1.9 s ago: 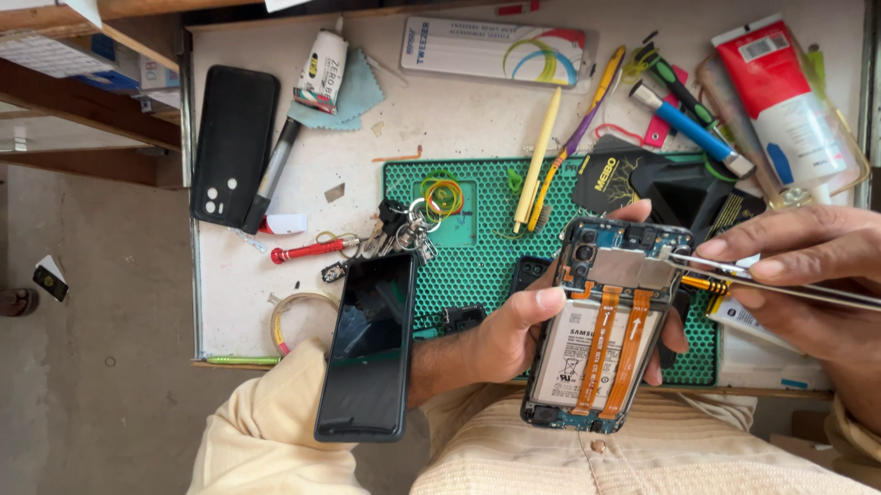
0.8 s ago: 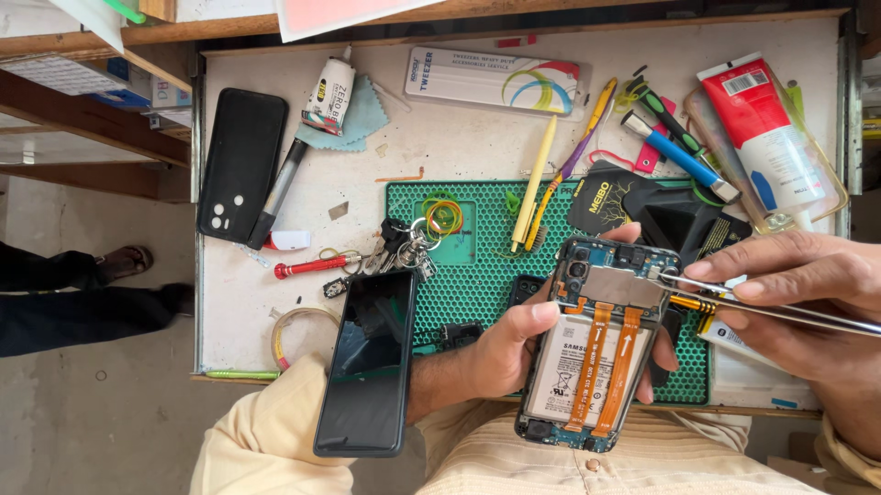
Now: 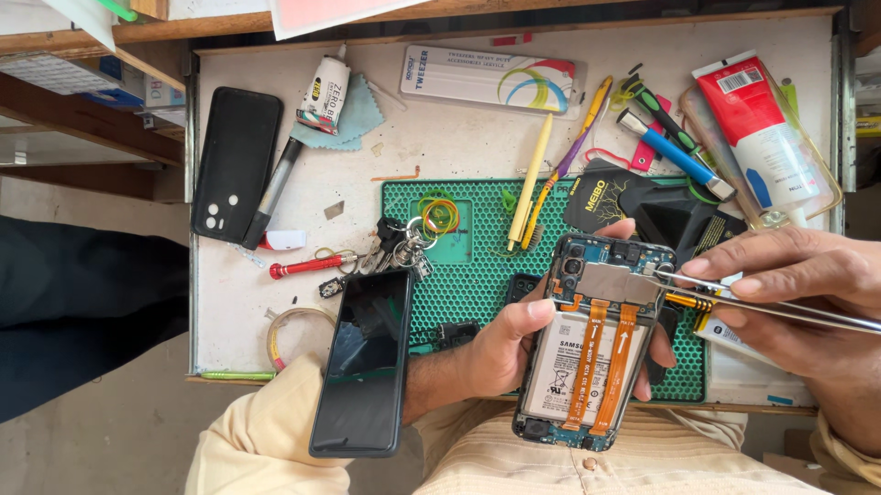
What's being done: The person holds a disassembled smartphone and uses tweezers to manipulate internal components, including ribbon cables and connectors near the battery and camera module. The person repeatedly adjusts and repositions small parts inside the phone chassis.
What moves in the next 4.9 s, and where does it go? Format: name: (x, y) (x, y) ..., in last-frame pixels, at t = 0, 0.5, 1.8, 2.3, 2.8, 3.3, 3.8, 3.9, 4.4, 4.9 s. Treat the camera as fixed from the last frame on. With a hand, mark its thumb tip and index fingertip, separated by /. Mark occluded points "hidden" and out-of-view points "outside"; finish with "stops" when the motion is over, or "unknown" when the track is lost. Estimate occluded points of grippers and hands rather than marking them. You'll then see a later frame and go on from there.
disassembled Samsung smartphone: (596, 342) (596, 342) (601, 335) (607, 339) (611, 341) stops
metal tweezers: (768, 302) (764, 303) (770, 278) (769, 289) stops
left hand: (550, 302)/(619, 243) (549, 302)/(618, 241) (554, 287)/(625, 224) (562, 303)/(630, 225) (562, 308)/(633, 228) (564, 309)/(634, 227) (563, 313)/(634, 228) (563, 313)/(634, 228) (562, 311)/(633, 226) (568, 316)/(630, 235)
right hand: (720, 302)/(743, 280) (723, 305)/(742, 282) (760, 280)/(776, 256) (751, 293)/(769, 281) (747, 293)/(759, 277) (744, 294)/(761, 282) (745, 299)/(764, 284) (746, 296)/(764, 285) (747, 300)/(763, 283) (758, 298)/(771, 288)

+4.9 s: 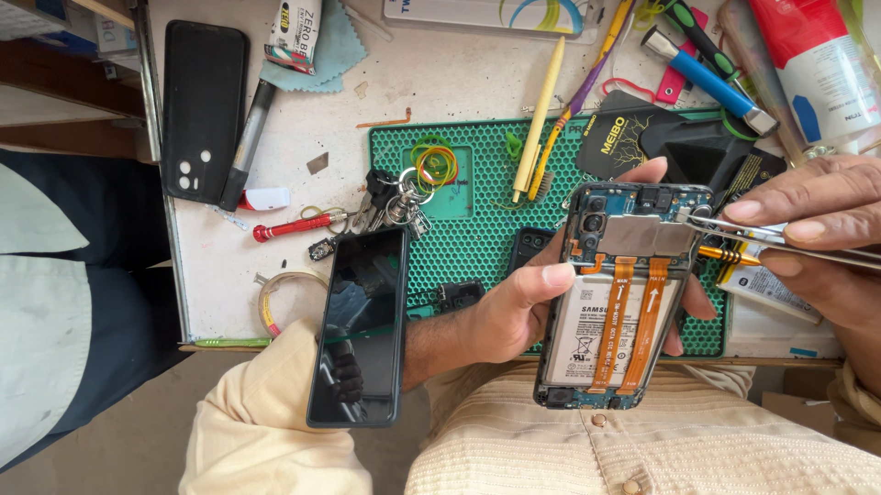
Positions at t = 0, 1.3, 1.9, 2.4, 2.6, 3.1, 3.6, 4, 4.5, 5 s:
right hand: (772, 243)/(788, 232) (771, 248)/(785, 238) (768, 249)/(784, 236) (778, 256)/(796, 238) (779, 256)/(799, 237) (777, 261)/(799, 238) (778, 260)/(800, 244) (775, 261)/(798, 243) (801, 243)/(811, 225) (804, 233)/(810, 219)

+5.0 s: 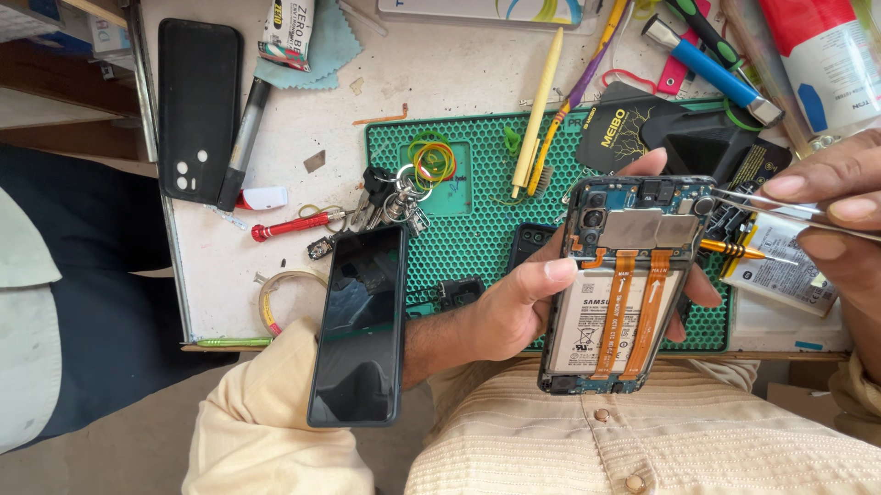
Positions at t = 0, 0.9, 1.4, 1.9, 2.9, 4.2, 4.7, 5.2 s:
left hand: (580, 256)/(642, 175) (581, 265)/(647, 178) (579, 266)/(651, 178) (581, 266)/(649, 177) (583, 267)/(653, 185) (582, 254)/(651, 176) (584, 253)/(649, 178) (590, 261)/(660, 182)
right hand: (810, 223)/(816, 208) (807, 227)/(818, 209) (810, 227)/(822, 209) (796, 240)/(805, 222) (799, 231)/(811, 218) (806, 230)/(823, 210) (804, 233)/(817, 211) (811, 222)/(822, 218)

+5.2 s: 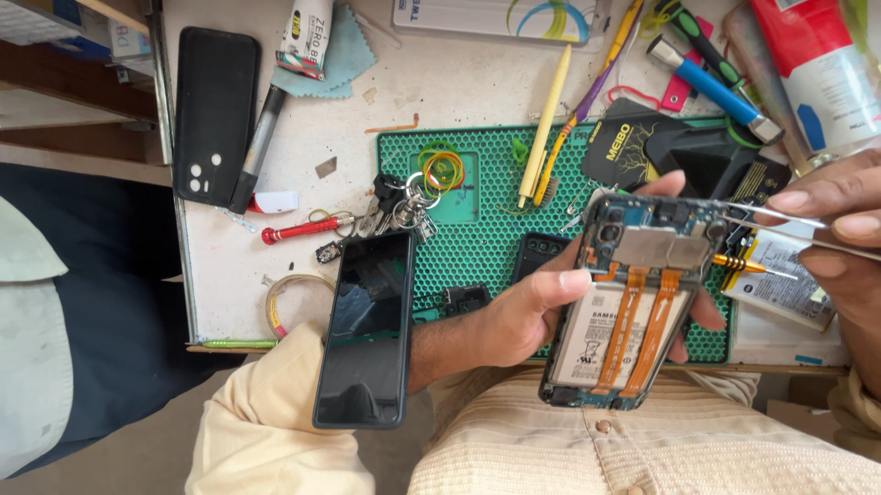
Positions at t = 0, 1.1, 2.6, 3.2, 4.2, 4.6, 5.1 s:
disassembled Samsung smartphone: (633, 301) (631, 308) (629, 316) (628, 320) (624, 318) stops
metal tweezers: (804, 230) (792, 236) (788, 242) (787, 241) (786, 238) (790, 237) (784, 246)
left hand: (592, 272)/(661, 196) (589, 269)/(659, 212) (587, 281)/(660, 215) (588, 286)/(665, 222) (590, 287)/(663, 223) (589, 288)/(663, 223) (587, 290)/(659, 231)
right hand: (811, 239)/(821, 235) (807, 247)/(816, 235) (785, 255)/(813, 253) (778, 248)/(800, 239) (779, 248)/(800, 236) (780, 249)/(797, 227) (775, 254)/(794, 234)

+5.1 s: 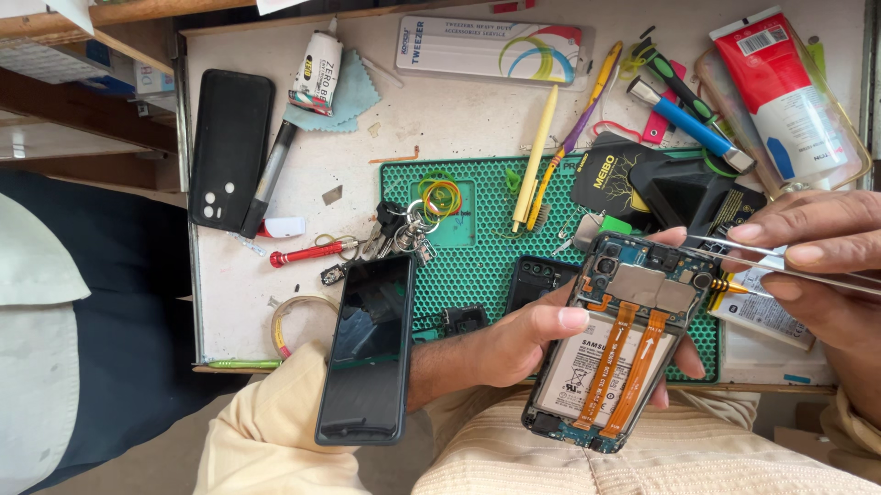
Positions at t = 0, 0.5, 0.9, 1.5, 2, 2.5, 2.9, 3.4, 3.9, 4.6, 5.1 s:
disassembled Samsung smartphone: (619, 341) (622, 338) (622, 339) (621, 340) (631, 348) (631, 353) (631, 353) (630, 343) (627, 329) (604, 303) (602, 309)
metal tweezers: (780, 264) (786, 262) (785, 262) (785, 261) (777, 277) (777, 288) (776, 287) (771, 316) (789, 289) (767, 283) (768, 270)
left hand: (585, 308)/(657, 249) (589, 306)/(661, 249) (587, 307)/(661, 248) (587, 309)/(662, 249) (605, 359)/(677, 249) (596, 366)/(680, 264) (600, 367)/(679, 257) (622, 367)/(662, 237) (610, 353)/(648, 223) (583, 325)/(608, 193) (581, 329)/(610, 199)
right hand: (772, 272)/(790, 252) (779, 270)/(796, 255) (779, 272)/(797, 253) (781, 273)/(803, 253) (790, 291)/(808, 267) (782, 306)/(803, 285) (773, 298)/(789, 284) (723, 314)/(753, 297) (772, 306)/(798, 273) (760, 289)/(765, 271) (756, 280)/(764, 262)

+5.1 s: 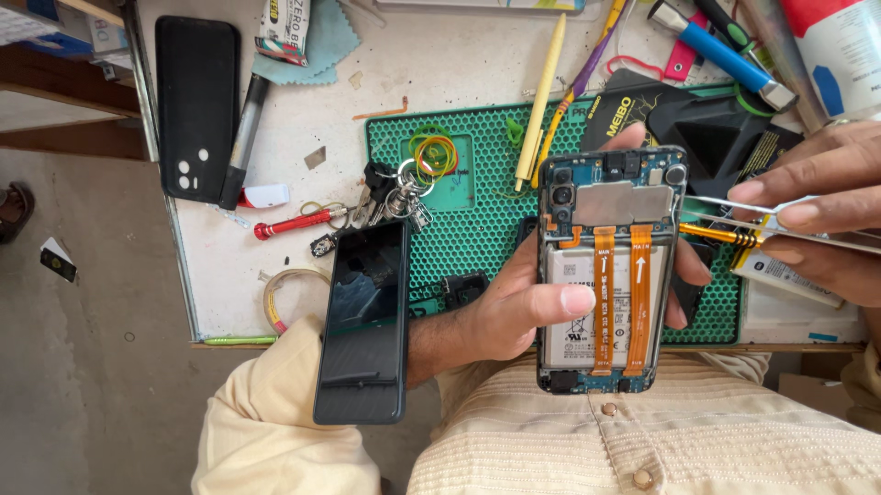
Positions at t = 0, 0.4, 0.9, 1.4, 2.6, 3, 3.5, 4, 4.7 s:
disassembled Samsung smartphone: (610, 271) (610, 276) (612, 278) (615, 281) (615, 283) (616, 286) (621, 286) stops
metal tweezers: (782, 224) (787, 216) (787, 215) (787, 215) (809, 149) (787, 219) (785, 219) (785, 222) (794, 213)
left hand: (589, 292)/(617, 155) (588, 296)/(624, 161) (591, 297)/(629, 166) (596, 303)/(634, 170) (597, 305)/(633, 172) (599, 306)/(634, 175) (604, 311)/(639, 175) stops
right hand: (769, 235)/(779, 215) (776, 229)/(793, 216) (774, 230)/(785, 207) (788, 227)/(798, 206) (794, 119)/(775, 112) (782, 239)/(785, 209) (774, 236)/(783, 210) (766, 239)/(772, 210) (781, 204)/(748, 192)

